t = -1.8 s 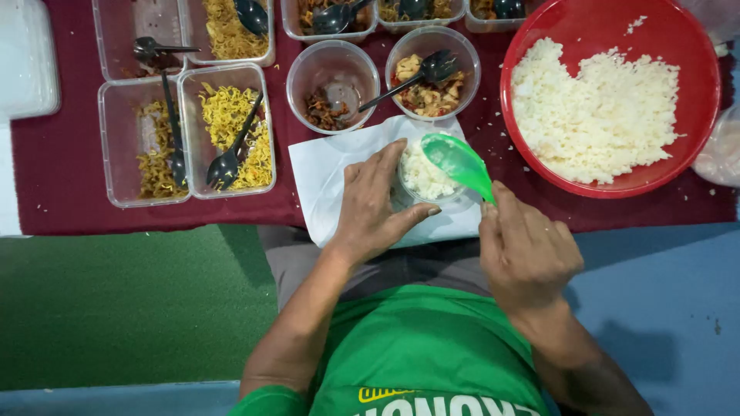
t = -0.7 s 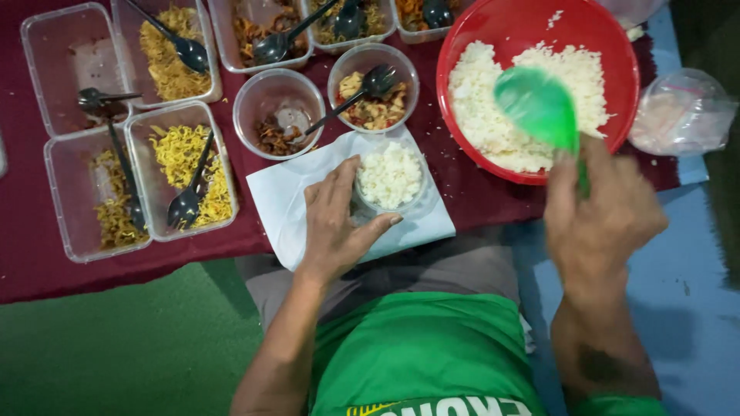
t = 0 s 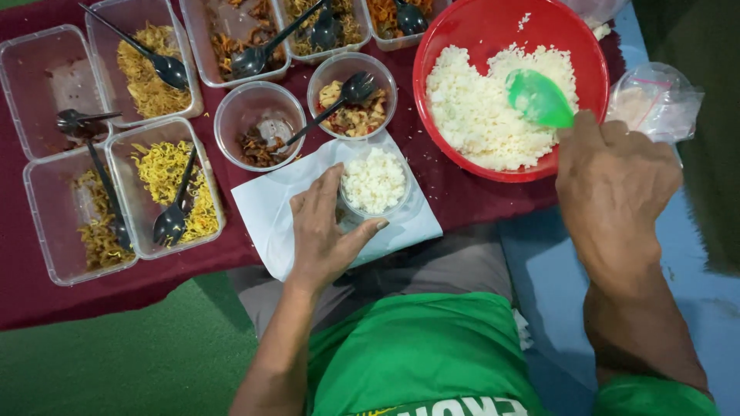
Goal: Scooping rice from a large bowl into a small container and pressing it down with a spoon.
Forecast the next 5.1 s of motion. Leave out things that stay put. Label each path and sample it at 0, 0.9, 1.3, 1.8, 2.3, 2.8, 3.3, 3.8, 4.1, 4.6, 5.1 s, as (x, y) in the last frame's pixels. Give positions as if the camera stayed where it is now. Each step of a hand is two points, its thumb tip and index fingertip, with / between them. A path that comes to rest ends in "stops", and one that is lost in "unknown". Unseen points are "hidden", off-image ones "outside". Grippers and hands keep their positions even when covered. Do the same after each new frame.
green plastic rice spoon: (543, 101) (519, 105) (507, 100) (511, 118) (511, 118) (510, 122) (514, 106) (441, 130) (383, 170) (395, 168) (402, 171)
right hand: (571, 124)/(588, 147) (536, 134)/(565, 139) (532, 120)/(552, 129) (542, 137)/(565, 148) (536, 142)/(560, 149) (533, 142)/(554, 149) (552, 130)/(551, 125) (482, 156)/(488, 163) (421, 189)/(418, 177) (427, 186)/(430, 174) (434, 193)/(436, 178)

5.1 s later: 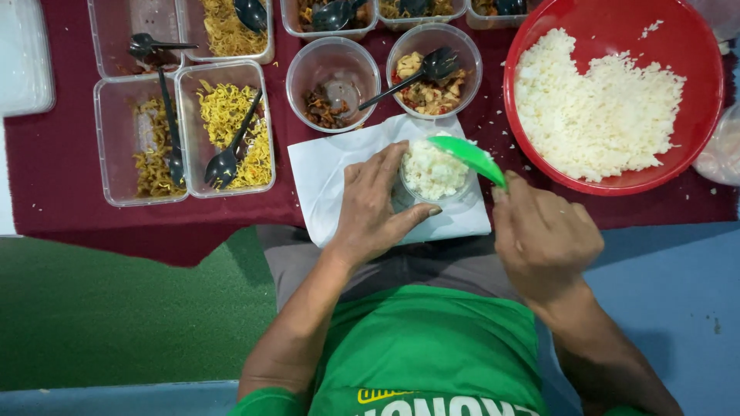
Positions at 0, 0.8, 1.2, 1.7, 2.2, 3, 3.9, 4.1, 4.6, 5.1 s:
green plastic rice spoon: (472, 157) (529, 144) (650, 75) (657, 91) (637, 94) (621, 104) (603, 109) (595, 114) (620, 113) (588, 120)
right hand: (501, 187)/(507, 171) (563, 178)/(572, 171) (669, 119)/(677, 135) (678, 121)/(681, 149) (661, 134)/(667, 157) (640, 144)/(654, 157) (642, 153)/(647, 151) (618, 146)/(635, 155) (656, 150)/(662, 131) (631, 161)/(629, 143)

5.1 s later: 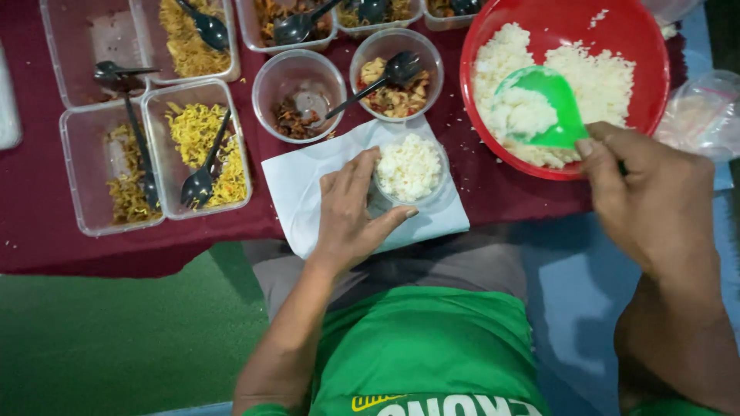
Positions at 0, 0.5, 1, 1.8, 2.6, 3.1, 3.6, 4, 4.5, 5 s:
green plastic rice spoon: (547, 110) (434, 145) (448, 149) (444, 157) (435, 160) (433, 162) (434, 158) (434, 157) (436, 153) (447, 150)
right hand: (590, 146)/(588, 129) (459, 178)/(464, 158) (469, 183)/(478, 161) (486, 185)/(473, 176) (469, 186)/(476, 195) (469, 183)/(474, 187) (463, 177)/(475, 178) (464, 183)/(470, 168) (464, 185)/(474, 174) (490, 173)/(486, 172)

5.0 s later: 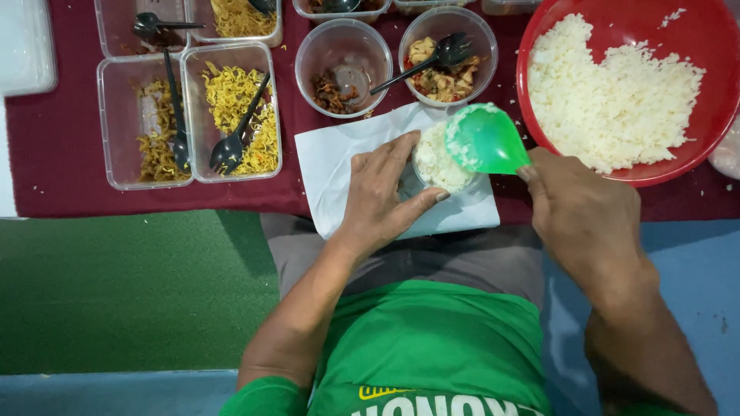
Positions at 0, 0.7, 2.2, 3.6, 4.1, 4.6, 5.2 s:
green plastic rice spoon: (490, 141) (470, 114) (452, 181) (448, 155) (446, 155) (444, 153) (450, 156)
left hand: (445, 196)/(416, 134) (444, 201)/(411, 129) (431, 217)/(393, 120) (425, 202)/(405, 135) stops
right hand: (534, 170)/(529, 168) (489, 150)/(488, 155) (477, 216)/(473, 184) (509, 177)/(478, 163) (497, 179)/(475, 162) (476, 180)/(466, 159) (500, 182)/(473, 163)

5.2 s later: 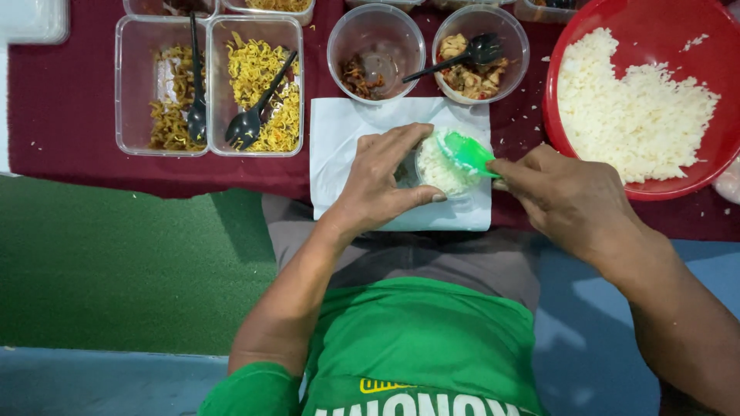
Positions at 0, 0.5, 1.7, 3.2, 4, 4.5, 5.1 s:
left hand: (444, 199)/(429, 130) (443, 201)/(428, 130) (444, 200)/(430, 130) (442, 200)/(428, 129) (442, 199)/(426, 126) (442, 199)/(424, 122) (448, 225)/(438, 120)
right hand: (516, 185)/(493, 163) (519, 189)/(497, 175) (510, 188)/(488, 165) (519, 187)/(493, 168) (527, 184)/(492, 160) (514, 189)/(489, 165) (480, 195)/(484, 173)

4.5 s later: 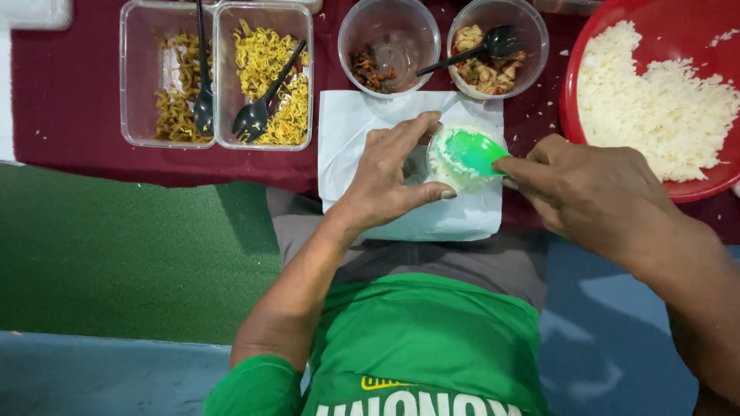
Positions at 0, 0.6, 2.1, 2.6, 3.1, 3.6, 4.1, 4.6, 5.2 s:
green plastic rice spoon: (475, 154) (477, 156) (493, 148) (488, 152) (484, 167) (472, 166) (464, 165) (473, 166) (467, 163)
left hand: (454, 197)/(437, 117) (458, 223)/(451, 115) (460, 206)/(449, 116) stops
right hand: (528, 187)/(502, 162) (493, 193)/(497, 170) (505, 177)/(515, 124) (521, 163)/(527, 139) (520, 169)/(542, 178) (498, 165)/(528, 177) (490, 164)/(522, 174) (503, 167)/(522, 168) (494, 160)/(515, 167)

